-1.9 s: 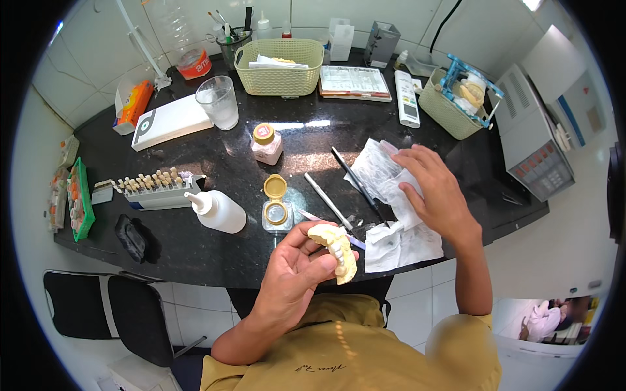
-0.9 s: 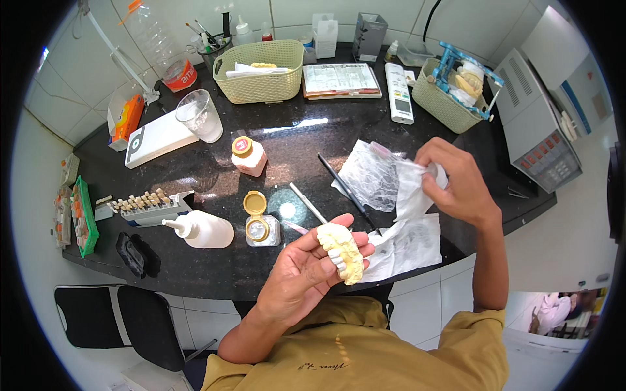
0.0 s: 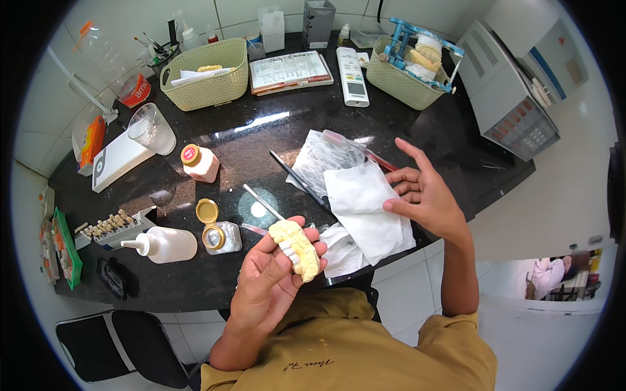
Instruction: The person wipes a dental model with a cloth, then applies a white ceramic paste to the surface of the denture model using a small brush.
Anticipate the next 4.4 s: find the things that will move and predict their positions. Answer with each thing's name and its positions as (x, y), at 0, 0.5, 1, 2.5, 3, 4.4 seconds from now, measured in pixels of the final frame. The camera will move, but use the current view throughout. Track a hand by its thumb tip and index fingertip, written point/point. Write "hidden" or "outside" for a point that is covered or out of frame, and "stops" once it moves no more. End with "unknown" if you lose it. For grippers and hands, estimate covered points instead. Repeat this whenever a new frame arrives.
yellow dental model: (296, 248) (299, 229) (376, 119) (346, 139) (355, 148) (359, 159)
white tissue cloth: (366, 207) (392, 170) (392, 170) (403, 160) (416, 144) (396, 158)
left hand: (284, 257)/(297, 219) (286, 241)/(297, 195) (364, 124)/(363, 91) (348, 146)/(341, 120) (355, 151)/(349, 127) (368, 165)/(355, 133)
right hand: (386, 195)/(397, 147) (432, 176)/(436, 161) (390, 171)/(402, 171) (405, 155)/(401, 145) (432, 150)/(426, 142) (389, 179)/(389, 143)

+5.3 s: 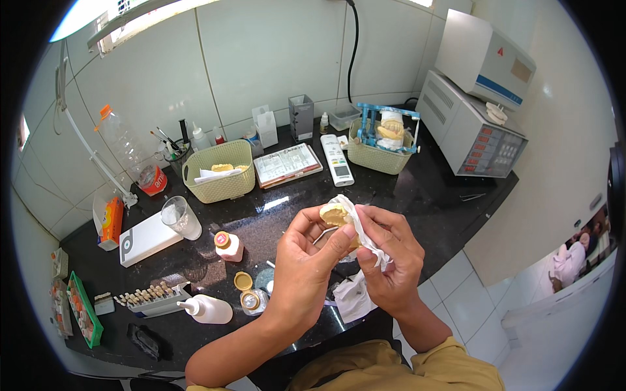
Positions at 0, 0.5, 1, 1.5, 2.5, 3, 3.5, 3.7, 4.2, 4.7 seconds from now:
yellow dental model: (337, 219) (337, 221) (357, 225) (352, 229) (367, 224) (344, 265) (335, 296) (308, 314) (244, 351) (242, 344)
white tissue cloth: (360, 230) (361, 231) (387, 225) (369, 236) stops
small dark-handled brush: hidden hidden hidden (296, 233) (296, 233) (296, 233) (296, 233) (296, 233) (299, 254) (297, 199)
left hand: (349, 228)/(338, 212) (349, 228)/(338, 213) (357, 229)/(348, 213) (351, 230)/(342, 217) (350, 226)/(347, 227) (289, 250)/(336, 259) (321, 295)/(327, 286) (297, 314)/(299, 297) (241, 358)/(230, 336) (241, 351)/(228, 330)
right hand: (356, 249)/(361, 212) (355, 251)/(363, 214) (413, 203)/(401, 189) (364, 254)/(384, 227) (389, 236)/(393, 219) (356, 243)/(345, 235) (332, 277)/(317, 271) (326, 248)/(314, 241) (328, 258)/(326, 250) (307, 197)/(309, 196)

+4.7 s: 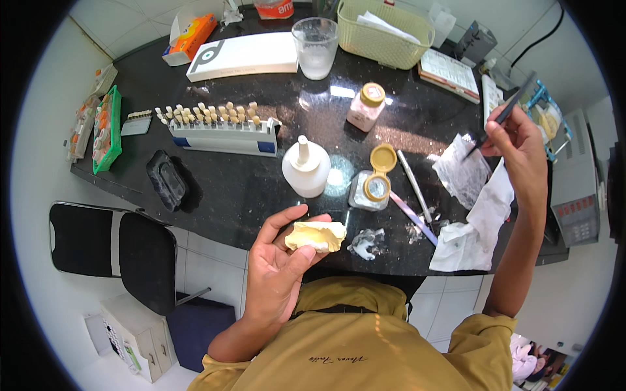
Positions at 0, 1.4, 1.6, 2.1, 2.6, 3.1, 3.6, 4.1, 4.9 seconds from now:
yellow dental model: (316, 237) (332, 241) (334, 241) (334, 240) (341, 247) (342, 248) stops
small dark-handled brush: (500, 117) (485, 205) (500, 233) (424, 268) (424, 270) (420, 271) (421, 271) (413, 276) (384, 272)
left hand: (312, 248)/(303, 210) (332, 271)/(319, 236) (334, 271)/(322, 239) (337, 271)/(322, 238) (342, 279)/(327, 247) (343, 279)/(327, 249) (344, 279)/(328, 248) (346, 280)/(332, 250) (348, 282)/(337, 255)
right hand: (490, 121)/(490, 121) (479, 198)/(481, 189) (498, 220)/(495, 211) (404, 271)/(411, 264) (408, 276)/(414, 268) (406, 277)/(411, 269) (408, 278)/(414, 270) (403, 282)/(407, 272) (382, 286)/(389, 274)

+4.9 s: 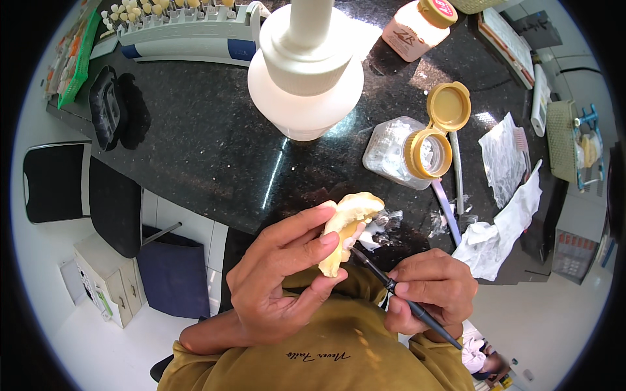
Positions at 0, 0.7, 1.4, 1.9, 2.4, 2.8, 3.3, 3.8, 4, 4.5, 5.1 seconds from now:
small dark-handled brush: (406, 299) (407, 299) (432, 292) (430, 296) (429, 298) (407, 299) stops
right hand: (384, 292)/(400, 282) (384, 289)/(399, 281) (404, 280)/(417, 272) (405, 279)/(416, 272) (401, 291)/(415, 283) (381, 290)/(398, 281) stops

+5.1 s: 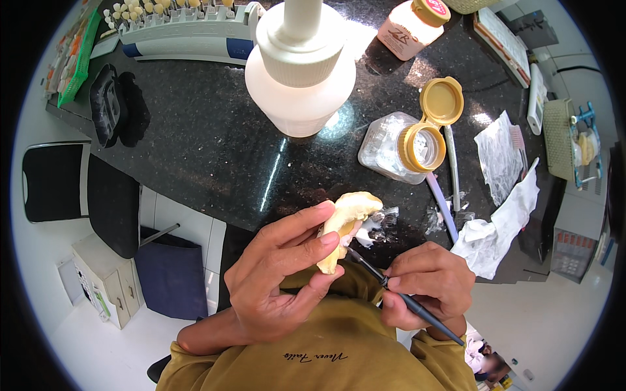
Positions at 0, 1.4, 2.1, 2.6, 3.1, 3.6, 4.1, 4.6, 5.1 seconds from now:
small dark-handled brush: (406, 296) (406, 296) (428, 288) (432, 290) (425, 292) (411, 292) (411, 293) (436, 287) (437, 290)
left hand: (338, 264)/(334, 234) (336, 268)/(330, 239) (330, 271)/(323, 240) (330, 269)/(324, 240) (331, 269)/(328, 243) (335, 265)/(331, 238) (335, 263)/(333, 238) (332, 267)/(329, 239) (334, 267)/(327, 239)
right hand: (379, 287)/(393, 276) (379, 285)/(392, 276) (396, 274)/(409, 266) (400, 274)/(414, 267) (396, 290)/(408, 277) (382, 284)/(395, 271) (382, 284)/(395, 271) (403, 272)/(415, 261) (402, 270)/(418, 265)

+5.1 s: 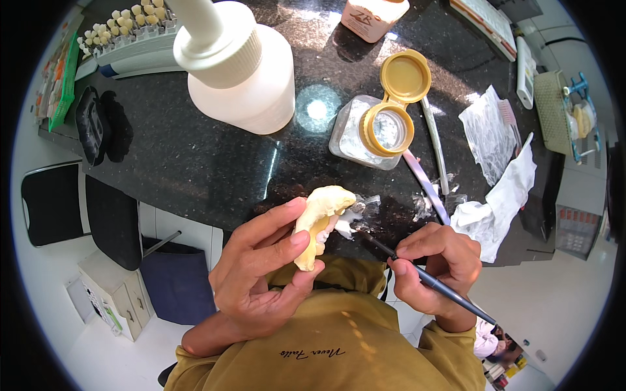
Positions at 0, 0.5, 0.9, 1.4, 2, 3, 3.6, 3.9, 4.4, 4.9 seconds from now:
small dark-handled brush: (430, 280) (421, 280) (404, 285) (402, 283) (401, 286) (403, 285) (401, 285) (402, 285) (404, 282) hidden
right hand: (392, 261)/(408, 254) (386, 268)/(396, 257) (371, 280)/(386, 266) (371, 277)/(384, 262) (367, 277)/(380, 265) (370, 276)/(384, 263) (369, 276)/(380, 265) (369, 277)/(379, 264) (372, 275)/(384, 261) unknown

